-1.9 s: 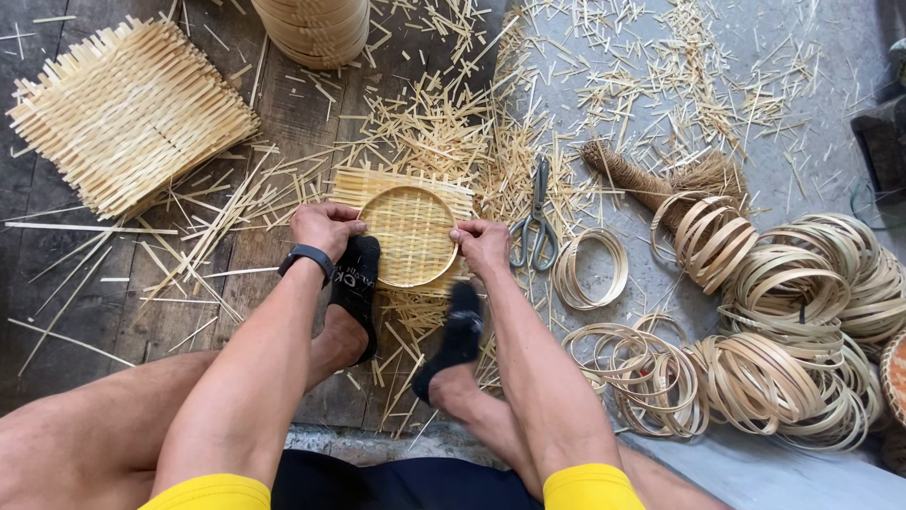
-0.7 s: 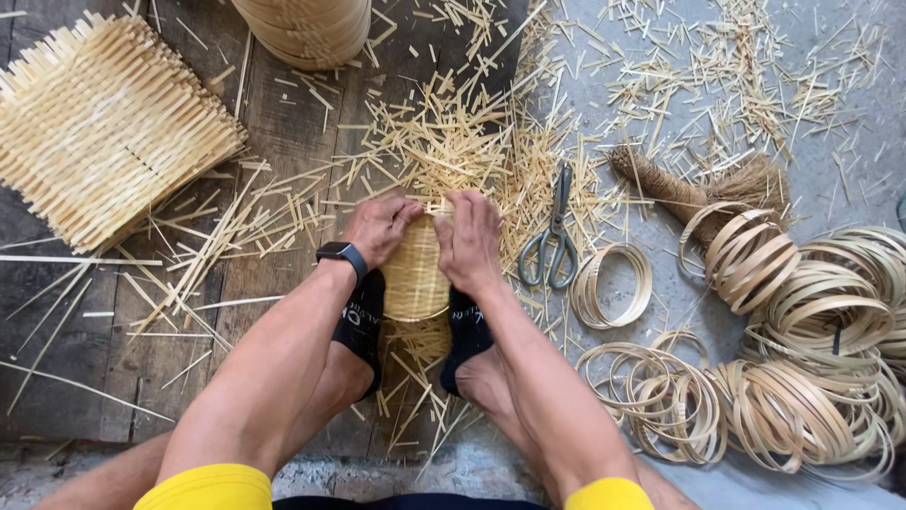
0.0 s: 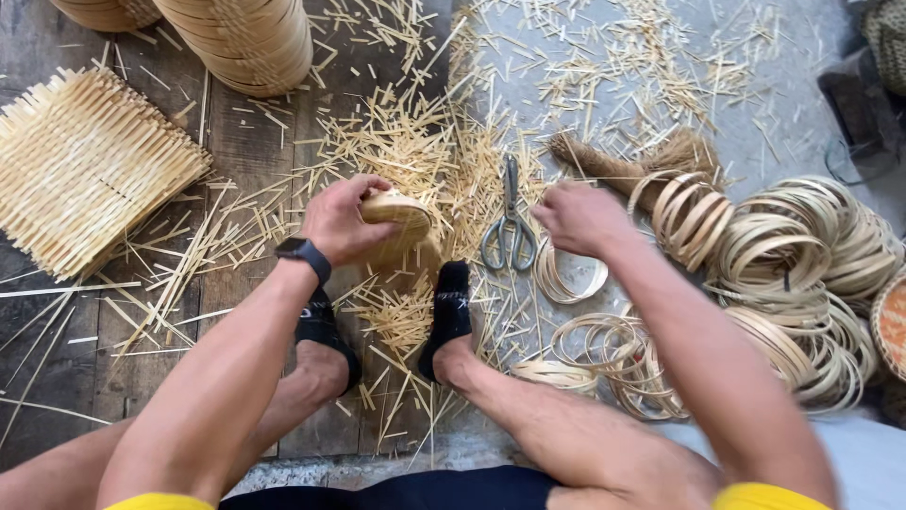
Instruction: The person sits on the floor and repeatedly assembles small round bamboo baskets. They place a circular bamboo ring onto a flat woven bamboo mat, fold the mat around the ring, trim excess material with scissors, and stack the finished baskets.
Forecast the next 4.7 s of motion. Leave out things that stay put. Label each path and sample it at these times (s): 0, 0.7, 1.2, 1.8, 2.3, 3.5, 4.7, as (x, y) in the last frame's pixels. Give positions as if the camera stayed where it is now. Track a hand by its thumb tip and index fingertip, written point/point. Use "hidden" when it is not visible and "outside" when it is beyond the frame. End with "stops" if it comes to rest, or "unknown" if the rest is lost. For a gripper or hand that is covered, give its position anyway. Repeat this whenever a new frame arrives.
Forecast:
woven bamboo mat (basket body): (395, 214) (390, 250) (395, 253) (395, 252) (393, 259) (391, 264) (399, 264)
round wooden mold with block base: (402, 246) (390, 257) (396, 261) (398, 261) (396, 268) (390, 271) (400, 271)
metal scissors: (510, 220) (520, 233) (480, 259) (463, 251) (469, 252) (467, 252) (459, 244)
left hand: (386, 234)/(383, 202) (425, 272)/(371, 220) (423, 287)/(389, 215) (420, 280)/(382, 221) (405, 294)/(407, 225) (421, 296)/(427, 253) (405, 305)/(434, 248)
right hand: (530, 213)/(548, 217) (512, 273)/(525, 259) (478, 276)/(505, 263) (481, 259)/(494, 254) (485, 257)/(497, 256) (480, 253)/(493, 249) (474, 260)/(488, 243)

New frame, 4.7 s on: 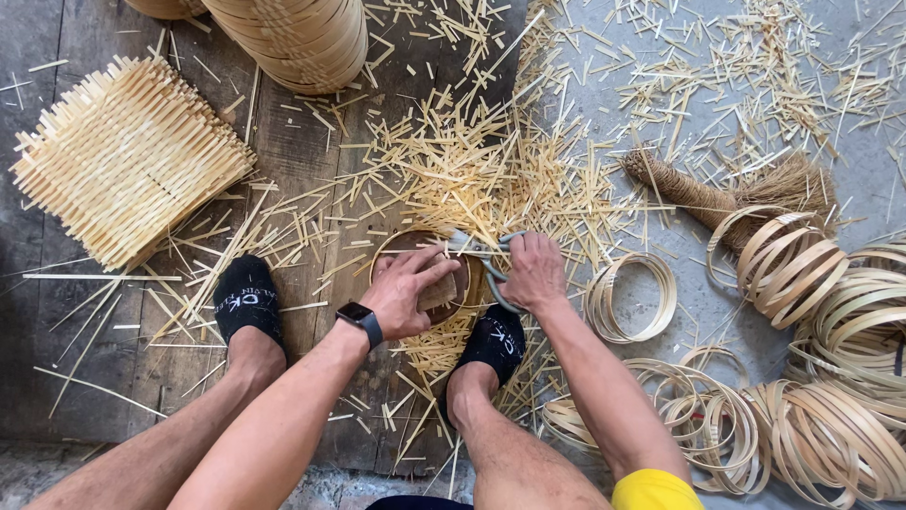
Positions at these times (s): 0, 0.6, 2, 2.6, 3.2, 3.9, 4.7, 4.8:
woven bamboo mat (basket body): (420, 276) (420, 273) (439, 282) (429, 282) (432, 271) (444, 263) (383, 242) (402, 241)
outer bamboo ring: hidden hidden hidden hidden hidden (444, 263) (383, 242) (402, 241)
round wooden mold with block base: (423, 279) (423, 276) (439, 289) (434, 283) (435, 271) (456, 284) (465, 313) (464, 312)
metal scissors: (490, 255) (498, 260) (562, 242) stops
inner bamboo ring: hidden hidden (439, 280) (429, 282) (432, 271) (444, 263) (383, 242) (402, 241)
left hand: (422, 321)/(458, 264) (438, 317)/(442, 264) (439, 238)/(430, 233) (396, 272)/(386, 265) (407, 299)/(410, 294) (449, 265)/(440, 240) (340, 280)/(339, 251) (343, 291)/(365, 261)
right hand: (505, 272)/(522, 256) (511, 272)/(533, 263) (474, 274)/(476, 269) (476, 285)/(479, 282) (464, 296)/(465, 297) (431, 310)/(475, 264) (493, 335)/(489, 285) (493, 337)/(488, 287)

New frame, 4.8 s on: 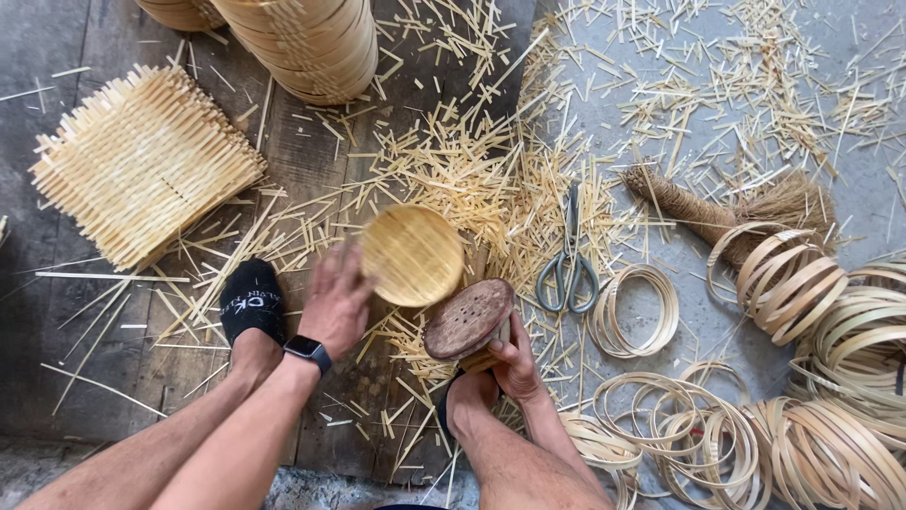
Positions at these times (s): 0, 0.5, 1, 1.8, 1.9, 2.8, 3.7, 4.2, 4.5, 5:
woven bamboo mat (basket body): (411, 255) (415, 247) outside outside outside outside stops
outer bamboo ring: (411, 255) (415, 247) outside outside outside outside outside outside outside hidden
round wooden mold with block base: (469, 323) (464, 321) (458, 319) (456, 315) (456, 316) (454, 290) (410, 260) (410, 260) hidden hidden
inner bamboo ring: (411, 255) (415, 247) outside outside outside outside outside hidden hidden hidden
square woven bamboo mat: (146, 164) (146, 164) (146, 164) (146, 164) (146, 164) (146, 164) (136, 153) (242, 136) (411, 267) (418, 256)
left hand: (352, 300)/(374, 271) (371, 287)/(396, 273) outside outside outside (375, 145)/(372, 124) (186, 202)/(152, 168) (205, 177)/(207, 173) (408, 334)/(424, 309) (365, 259)/(357, 248)
right hand: (496, 346)/(493, 299) (492, 344)/(491, 296) (484, 342)/(484, 295) (483, 337)/(483, 292) (482, 337)/(483, 292) (481, 310)/(462, 278) (468, 314)/(460, 305) (480, 295)/(465, 289) (470, 277)/(470, 264) (470, 271)/(476, 253)

